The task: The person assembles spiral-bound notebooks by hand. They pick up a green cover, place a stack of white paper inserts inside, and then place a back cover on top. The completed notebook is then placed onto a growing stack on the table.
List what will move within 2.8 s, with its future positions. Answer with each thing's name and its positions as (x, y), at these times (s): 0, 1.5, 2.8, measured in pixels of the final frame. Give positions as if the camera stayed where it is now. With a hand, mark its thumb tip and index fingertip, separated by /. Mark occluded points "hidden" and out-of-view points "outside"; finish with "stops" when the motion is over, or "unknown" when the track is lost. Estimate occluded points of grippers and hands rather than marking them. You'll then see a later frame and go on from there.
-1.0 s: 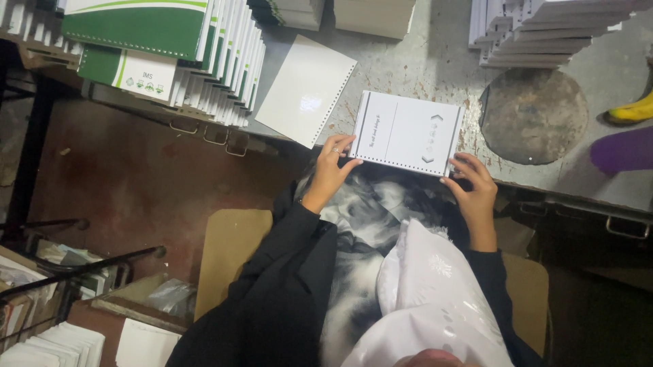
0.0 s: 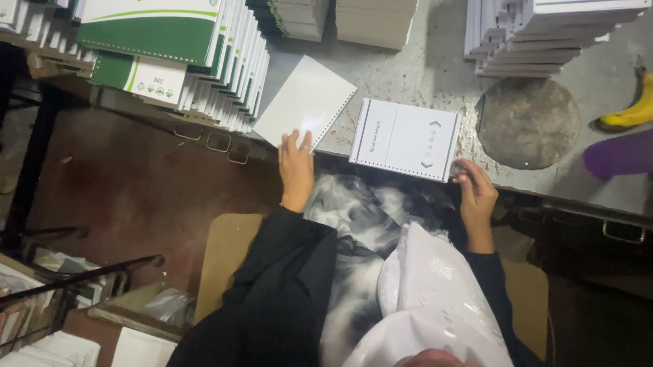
green and white notebook cover: (305, 104) (407, 133) (407, 134)
left hand: (312, 155)/(309, 131) (356, 137)/(351, 127) (355, 137)/(347, 128)
right hand: (461, 173)/(462, 160) (443, 154)/(458, 145) (450, 158)/(469, 145)

